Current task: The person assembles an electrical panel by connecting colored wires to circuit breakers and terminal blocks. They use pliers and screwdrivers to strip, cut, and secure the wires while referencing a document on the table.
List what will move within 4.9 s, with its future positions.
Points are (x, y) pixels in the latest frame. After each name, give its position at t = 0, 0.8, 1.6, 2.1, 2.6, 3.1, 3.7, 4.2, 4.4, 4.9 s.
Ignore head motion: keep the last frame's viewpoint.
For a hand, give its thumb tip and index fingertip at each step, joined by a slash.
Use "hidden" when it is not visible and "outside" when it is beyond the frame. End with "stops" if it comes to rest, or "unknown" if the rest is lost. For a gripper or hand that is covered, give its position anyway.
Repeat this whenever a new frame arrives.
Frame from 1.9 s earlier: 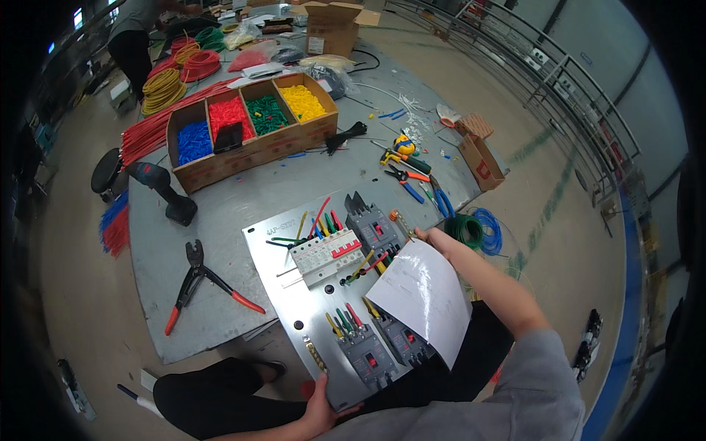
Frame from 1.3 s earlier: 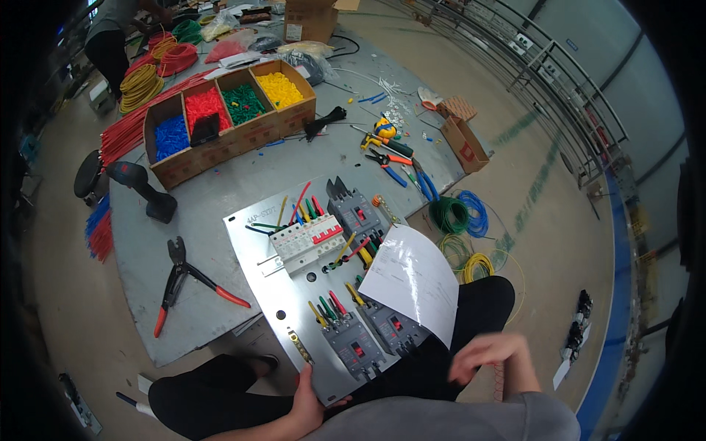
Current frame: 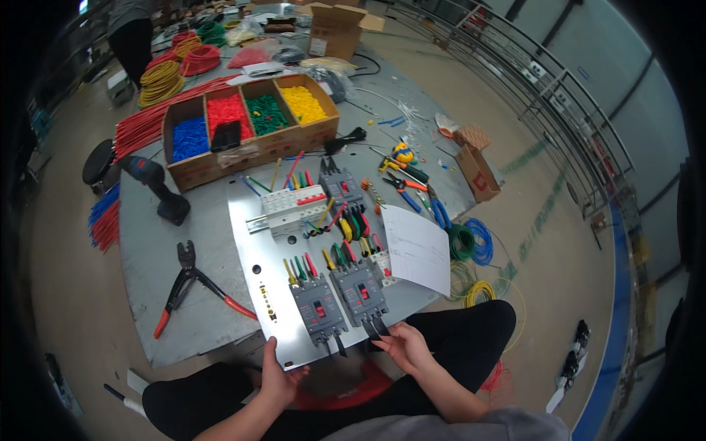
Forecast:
glossy white document sheet: (418, 247) (418, 251) (414, 251) (423, 244) (432, 152) (407, 169) (382, 155) (366, 160) (373, 160) (376, 162)
left hand: (270, 338)/(295, 343) (261, 335)/(279, 341) (251, 342)/(243, 338) (273, 341)/(261, 333) (285, 335)/(278, 327) (276, 333)/(276, 328) (283, 333)/(282, 330) (284, 336)/(282, 333) stops
right hand: (392, 328)/(385, 323) (375, 322)/(368, 320) (435, 291)/(421, 287) (445, 260)/(432, 261) (402, 180)/(397, 166) (375, 214)/(375, 207) (383, 183)/(379, 181) (378, 180)/(376, 170) (378, 180)/(376, 174) (386, 176)/(379, 176)

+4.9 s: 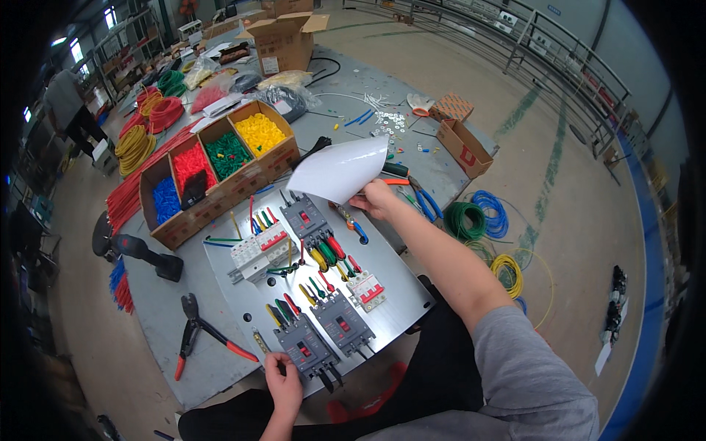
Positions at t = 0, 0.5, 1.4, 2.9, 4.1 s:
glossy white document sheet: (341, 169) (336, 168) (321, 162) (337, 161) (337, 161)
left hand: (290, 362)/(287, 360) (286, 362)/(287, 361) (290, 364)/(289, 363) (289, 362)/(288, 362) (220, 343)/(207, 347)
right hand: (355, 180)/(349, 181) (349, 180)/(343, 180) (339, 198)/(341, 198) (350, 199)/(359, 205) (410, 213)/(418, 205)

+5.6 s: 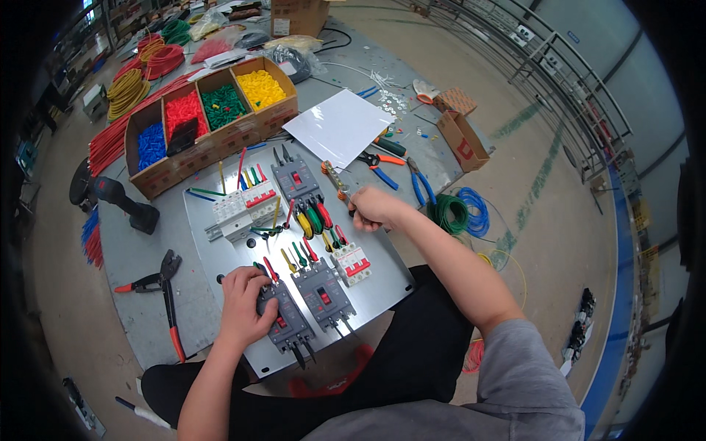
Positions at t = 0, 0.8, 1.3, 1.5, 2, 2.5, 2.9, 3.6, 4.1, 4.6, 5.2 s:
small silver wrench: (347, 195) (348, 193) (355, 196) (351, 195) (383, 183) (355, 205) (354, 202) (374, 195) (352, 201) (350, 198) (354, 191)
right hand: (352, 200)/(350, 210) (354, 199)/(360, 210) (359, 198)/(359, 206) (357, 200)/(360, 209) (388, 180)/(388, 194) (355, 196)/(354, 211) (353, 195)/(354, 208) (376, 196)/(374, 207) (352, 201)/(350, 209) (353, 197)/(350, 204) (359, 194)/(366, 206)

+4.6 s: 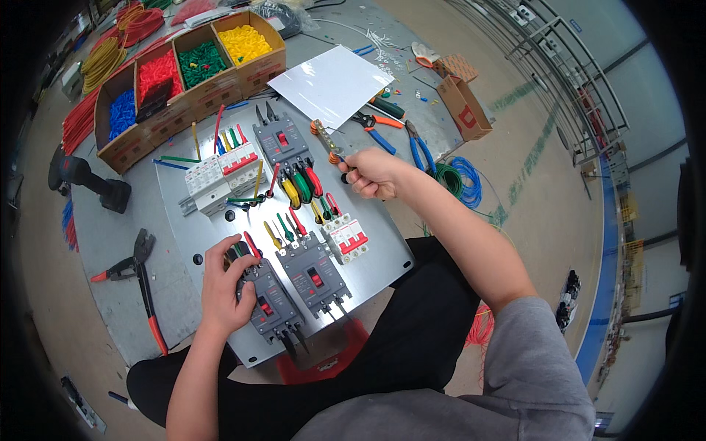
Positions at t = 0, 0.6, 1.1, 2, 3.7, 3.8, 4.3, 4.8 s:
small silver wrench: (343, 162) (347, 154) (348, 154) (345, 153) (347, 148) (345, 146) (368, 140) (344, 153)
right hand: (346, 161)/(342, 169) (354, 157)/(361, 171) (353, 153)/(360, 174) (350, 145)/(365, 163) (349, 138)/(362, 144) (346, 142)/(362, 148) (373, 141)/(378, 144) (348, 153)/(359, 160)

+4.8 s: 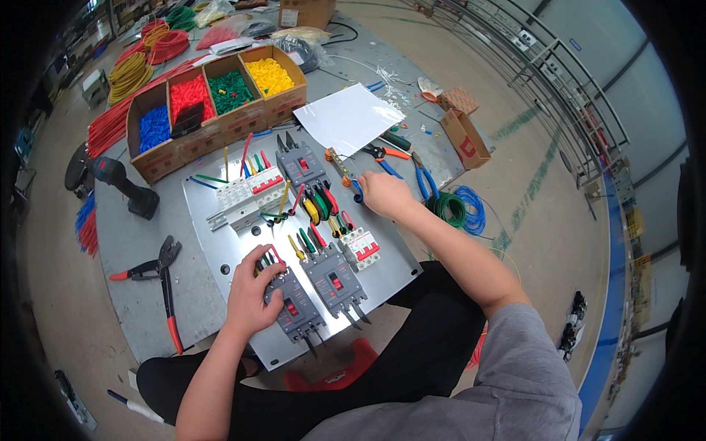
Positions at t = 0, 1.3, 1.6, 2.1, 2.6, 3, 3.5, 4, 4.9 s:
small silver wrench: (356, 180) (353, 174) (349, 160) (365, 155) (358, 180) (352, 178) (354, 175) (348, 159) (348, 172)
left hand: (278, 295)/(281, 271) (314, 302)/(302, 288) (311, 301)/(302, 290) (312, 299)/(303, 289) (313, 299)/(302, 289) (313, 299)/(305, 288) (318, 297)/(307, 286) (316, 297)/(306, 287) (320, 293)/(310, 279)
right hand: (361, 180)/(370, 187) (355, 170)/(371, 177) (349, 165)/(365, 167) (368, 158)/(374, 161) (361, 175)/(368, 190) (357, 185)/(360, 191) (357, 170)/(368, 178) (350, 156)/(364, 162) (357, 179)/(359, 172)

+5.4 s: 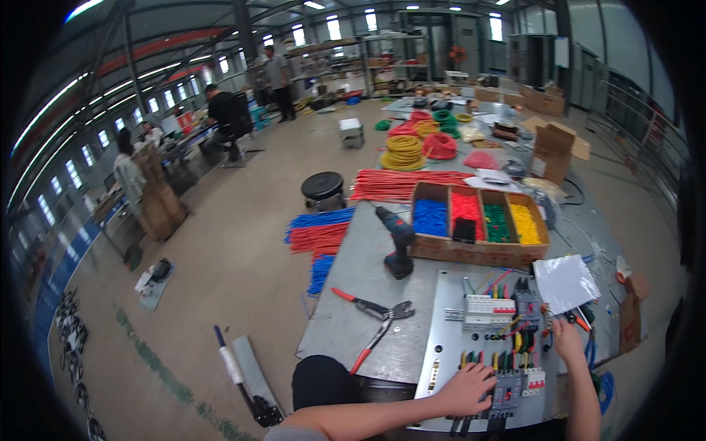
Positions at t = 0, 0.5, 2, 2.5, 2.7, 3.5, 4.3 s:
right hand: (553, 325)/(558, 329) (554, 329)/(557, 337) (552, 326)/(552, 330) (555, 331)/(555, 336) (551, 335)/(549, 342) (550, 326)/(555, 326) (548, 330)/(553, 329)

